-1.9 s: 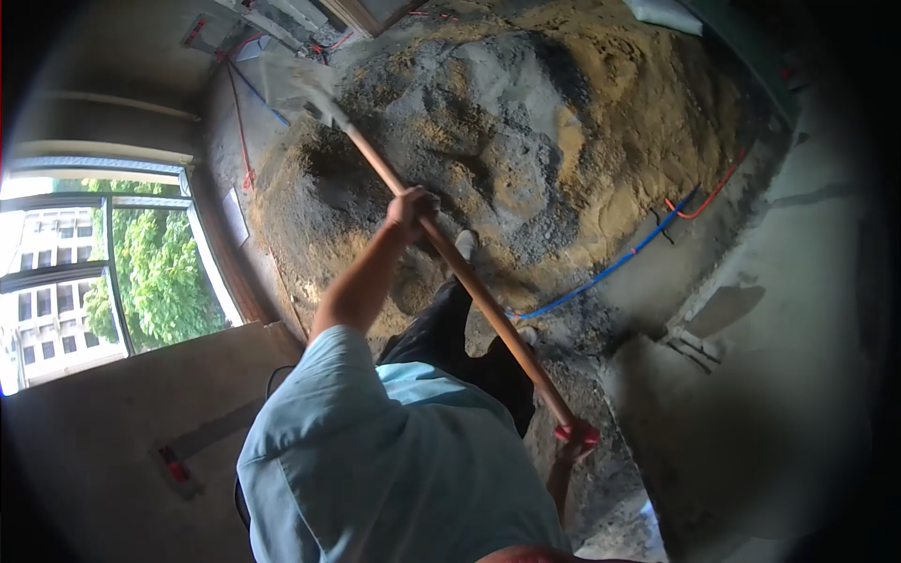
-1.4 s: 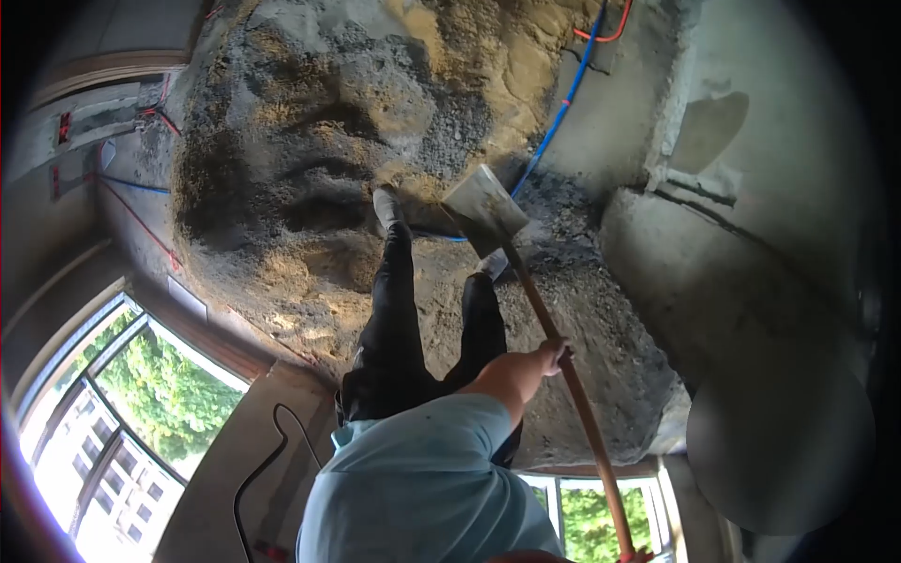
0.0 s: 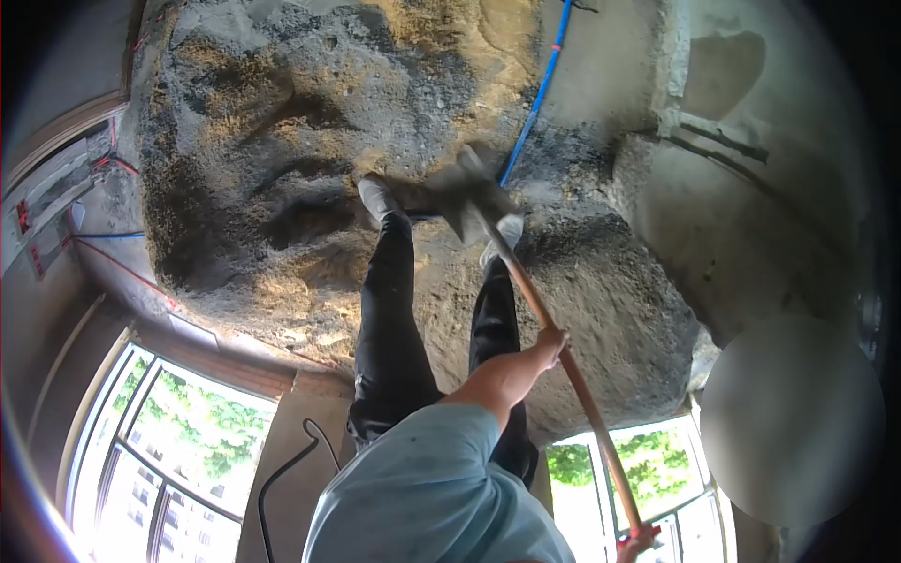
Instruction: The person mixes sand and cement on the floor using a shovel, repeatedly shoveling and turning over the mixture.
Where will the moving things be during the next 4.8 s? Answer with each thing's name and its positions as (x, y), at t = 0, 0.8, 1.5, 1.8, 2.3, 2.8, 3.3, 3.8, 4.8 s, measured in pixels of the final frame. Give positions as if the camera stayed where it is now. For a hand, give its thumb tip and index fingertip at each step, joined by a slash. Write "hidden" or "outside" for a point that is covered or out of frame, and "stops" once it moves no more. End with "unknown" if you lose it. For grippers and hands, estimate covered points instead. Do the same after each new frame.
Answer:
wooden-handled shovel with red grip: (545, 321) (407, 233) (219, 366) (432, 266) (590, 295) (488, 226) (337, 272) (258, 337) (567, 202)
left hand: (561, 326)/(558, 329) (411, 217)/(412, 222) (186, 325)/(198, 320) (420, 232)/(418, 239) (601, 286)/(597, 288) (479, 183)/(476, 185) (303, 241)/(304, 248) (216, 303)/(228, 298) (523, 132)/(523, 139)
right hand: (645, 516)/(645, 517) (643, 434)/(641, 433) (571, 399)/(580, 378) (659, 405)/(657, 404) (678, 496)/(670, 501) (610, 439)/(609, 441) (631, 379)/(636, 376) (610, 378)/(611, 370) (709, 410)/(702, 411)

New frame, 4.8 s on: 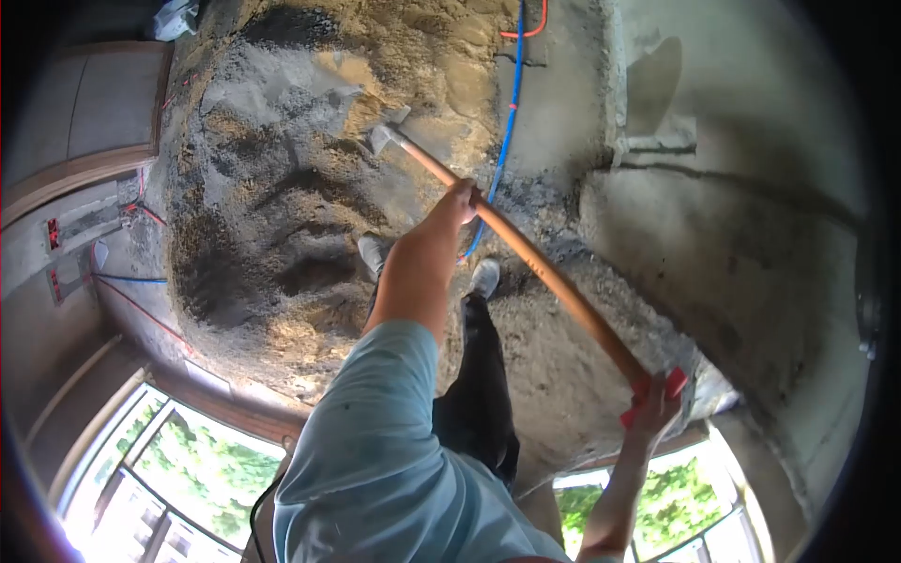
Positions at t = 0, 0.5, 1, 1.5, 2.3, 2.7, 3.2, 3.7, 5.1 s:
wooden-handled shovel with red grip: (496, 222) (440, 278) (327, 354) (514, 320) (413, 297) (336, 304) (264, 365) (474, 273) (238, 232)
left hand: (472, 181)/(473, 185) (435, 256)/(434, 259) (276, 325)/(281, 326) (522, 310)/(523, 314) (414, 282)/(415, 286) (319, 298)/(323, 301) (227, 338)/(234, 338) (468, 254)/(470, 262) (215, 220)/(218, 222)
right hand: (659, 374)/(654, 380) (633, 402)/(629, 407) (553, 378)/(556, 364) (695, 460)/(693, 460) (613, 433)/(614, 438) (608, 369)/(610, 366) (504, 383)/(510, 365) (671, 477)/(667, 476) (518, 201)/(520, 210)

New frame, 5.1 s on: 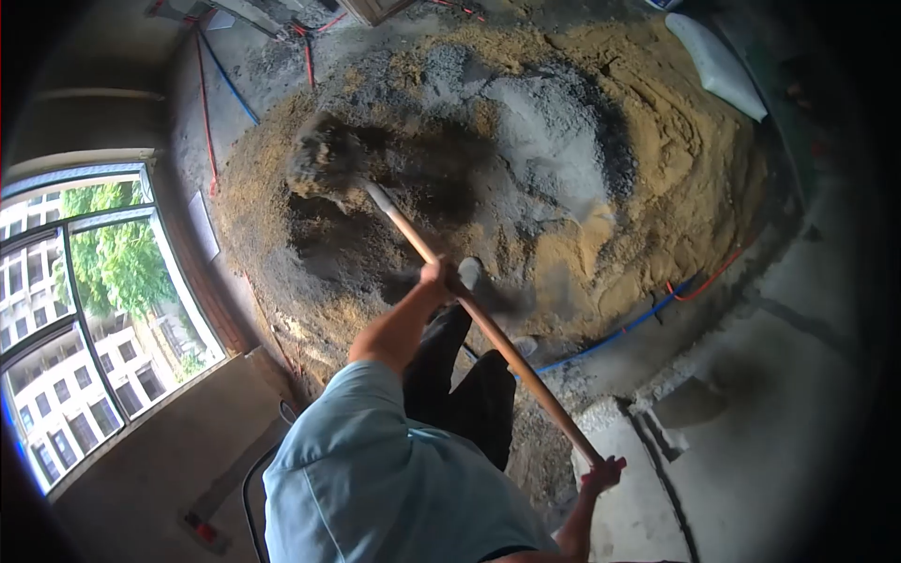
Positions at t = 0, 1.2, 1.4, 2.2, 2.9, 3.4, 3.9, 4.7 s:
wooden-handled shovel with red grip: (458, 290) (550, 353) (558, 358) (459, 282) (535, 371) (545, 409) (533, 349) (428, 335)

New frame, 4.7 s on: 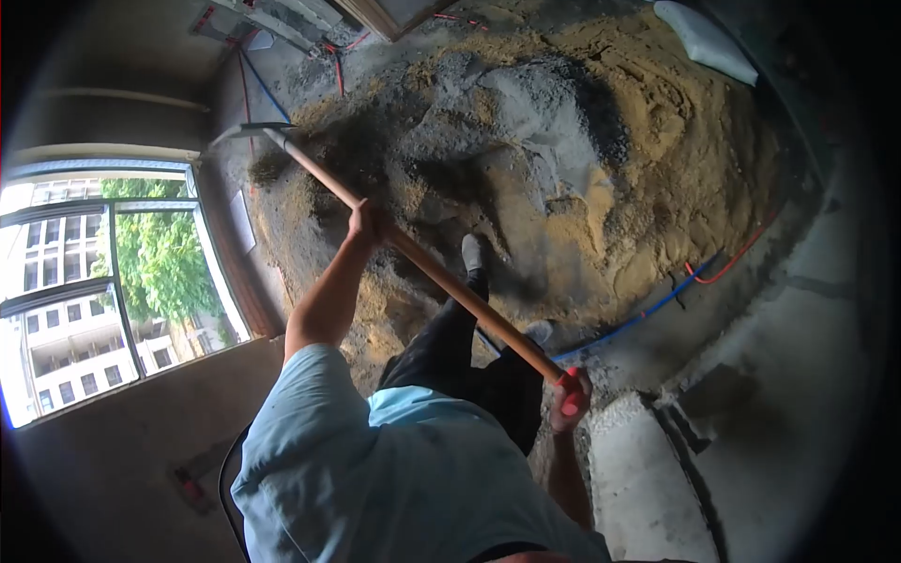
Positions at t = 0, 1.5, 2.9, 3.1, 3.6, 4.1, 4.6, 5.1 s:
wooden-handled shovel with red grip: (398, 239) (513, 292) (592, 297) (521, 222) (499, 201) (373, 139) (431, 163) (588, 311)
left hand: (377, 201)/(374, 211) (519, 280)/(517, 284) (597, 287)/(597, 293) (530, 217)/(530, 220) (507, 194)/(506, 198) (359, 127)/(358, 131) (420, 133)/(422, 140) (597, 304)/(594, 309)
right hand: (564, 388)/(577, 381) (642, 479)/(635, 490) (702, 549)/(703, 553) (660, 429)/(662, 432) (658, 393)/(651, 404) (558, 254)/(568, 248) (621, 357)/(621, 360) (677, 538)/(679, 541)

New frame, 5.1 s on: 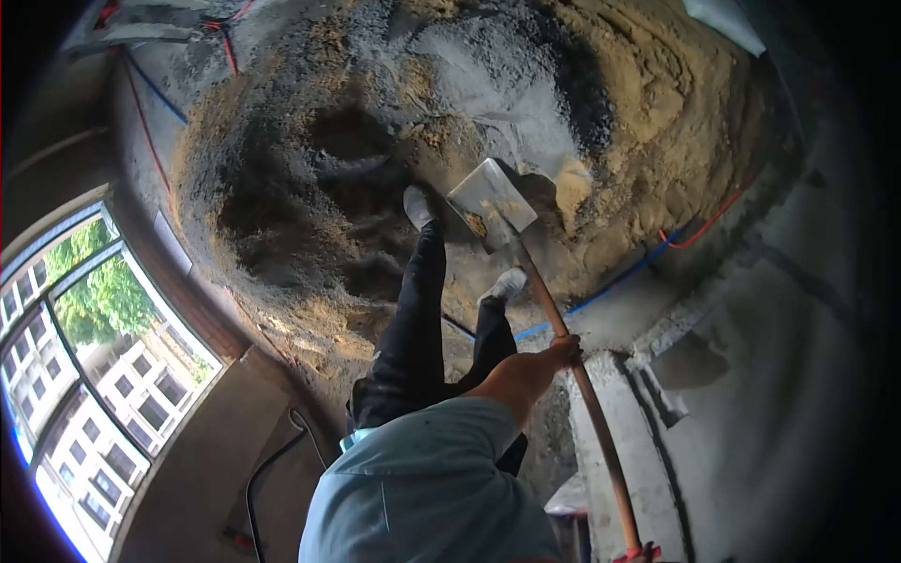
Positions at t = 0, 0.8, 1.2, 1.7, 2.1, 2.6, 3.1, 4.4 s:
wooden-handled shovel with red grip: (566, 342) (463, 247) (353, 281) (495, 270) (492, 260) (457, 232) (249, 251) (437, 156)
left hand: (575, 332)/(572, 336) (464, 224)/(462, 227) (285, 224)/(286, 236) (491, 235)/(487, 244) (488, 265)/(483, 266) (463, 214)/(460, 219) (232, 202)/(232, 209) (429, 136)/(429, 137)
right hand: (641, 541)/(643, 542) (632, 438)/(624, 447) (576, 389)/(588, 374) (665, 443)/(668, 441) (681, 428)/(680, 437) (716, 401)/(714, 409) (471, 393)/(494, 365) (627, 318)/(626, 326)

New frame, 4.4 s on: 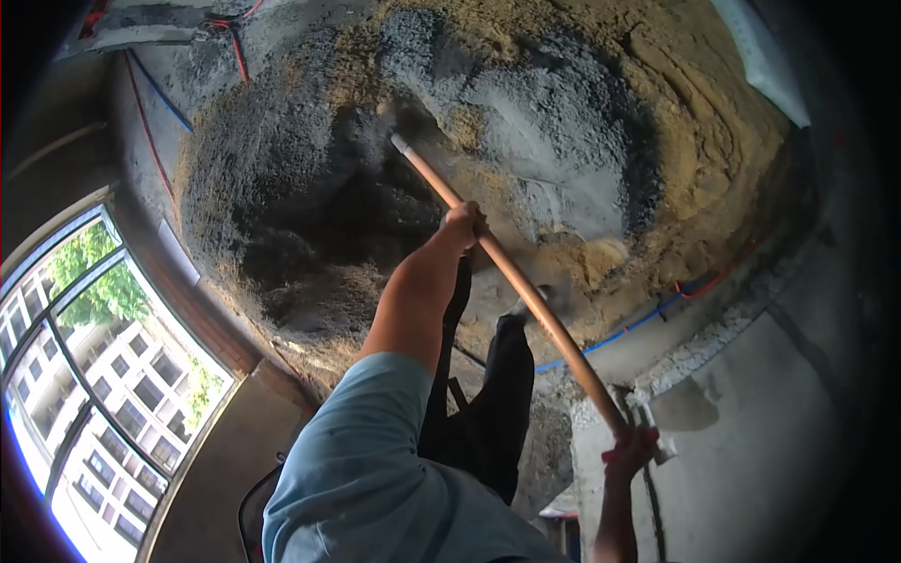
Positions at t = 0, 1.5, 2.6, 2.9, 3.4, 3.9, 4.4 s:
wooden-handled shovel with red grip: (493, 249) (524, 425) (497, 513) (505, 561) outside (575, 557) (597, 546)
left hand: (478, 208)/(478, 211) (483, 338)/(484, 342) (532, 261)/(537, 239) (533, 319)/(536, 304) (514, 413)/(519, 403) (570, 493)/(576, 491) (590, 525)/(595, 524)
right hand: (643, 428)/(641, 433) (638, 514)/(640, 509) unknown

